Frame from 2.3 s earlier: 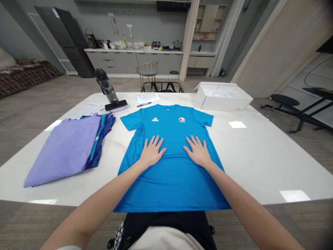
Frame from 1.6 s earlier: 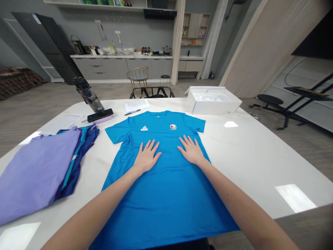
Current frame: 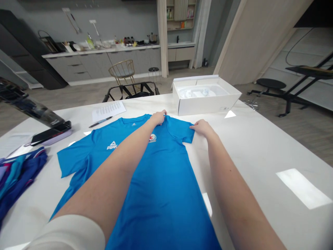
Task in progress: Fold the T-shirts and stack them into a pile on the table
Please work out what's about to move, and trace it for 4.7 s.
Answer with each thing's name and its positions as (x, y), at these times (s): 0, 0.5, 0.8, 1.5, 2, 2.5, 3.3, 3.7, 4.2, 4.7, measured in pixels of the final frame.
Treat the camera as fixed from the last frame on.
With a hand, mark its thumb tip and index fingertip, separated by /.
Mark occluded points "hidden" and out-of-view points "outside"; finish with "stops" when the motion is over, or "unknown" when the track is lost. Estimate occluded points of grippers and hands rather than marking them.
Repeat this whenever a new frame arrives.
bright blue T-shirt: (148, 177) (144, 178) (135, 184) (135, 182) (133, 182) (133, 182) (136, 193) (131, 202) (127, 202) (118, 205)
left hand: (166, 117)/(166, 116) (159, 111)/(159, 110) unknown
right hand: (190, 127)/(193, 129) (152, 122)/(163, 126) (118, 131)/(127, 133) (147, 116)/(148, 116) (146, 117)/(147, 117) (146, 116)/(147, 116) (137, 148)/(139, 141) (140, 171)/(140, 159) (147, 206)/(149, 194) (174, 247)/(169, 222)

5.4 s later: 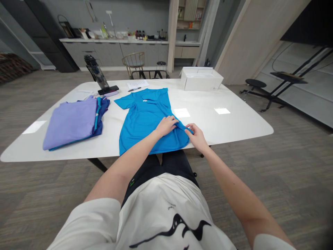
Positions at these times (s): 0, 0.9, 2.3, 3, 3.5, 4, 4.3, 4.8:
left hand: (175, 126)/(178, 123) (165, 134)/(168, 133) (161, 130)/(161, 123) (146, 112)/(147, 109) (117, 98)/(118, 99) (119, 96)/(119, 98) (130, 80)/(129, 82) (159, 97)/(157, 96)
right hand: (185, 130)/(184, 128) (174, 140)/(175, 134) (163, 121)/(165, 121) (148, 101)/(149, 101) (135, 94)/(134, 94) (134, 92)/(133, 93) (138, 86)/(137, 86) (158, 88)/(160, 93)

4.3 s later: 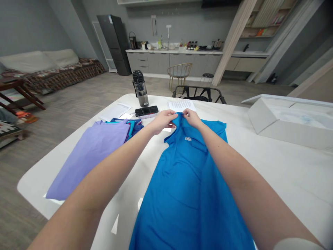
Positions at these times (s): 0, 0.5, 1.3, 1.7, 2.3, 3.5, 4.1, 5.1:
bright blue T-shirt: (191, 179) (196, 186) (203, 192) (200, 203) (203, 203) (209, 214) (214, 223) (222, 245)
left hand: (180, 114)/(176, 116) (215, 145)/(212, 141) (226, 149)/(226, 148) (205, 161)/(207, 155) (194, 185)/(192, 180) (170, 231)/(165, 220) (173, 244)/(169, 234) outside
right hand: (184, 115)/(182, 114) (213, 123)/(212, 129) (220, 127)/(219, 126) (216, 140)/(215, 136) (202, 176)/(200, 171) (182, 209)/(177, 201) (188, 219)/(184, 209) outside

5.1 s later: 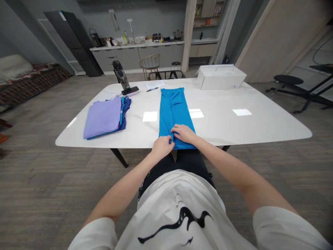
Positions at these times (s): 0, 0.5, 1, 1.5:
left hand: (171, 141)/(171, 143) (181, 144)/(183, 144) (159, 142)/(169, 144) (165, 143)/(168, 144)
right hand: (174, 133)/(172, 133) (184, 132)/(180, 134) (180, 137)/(180, 137) (197, 136)/(193, 137)

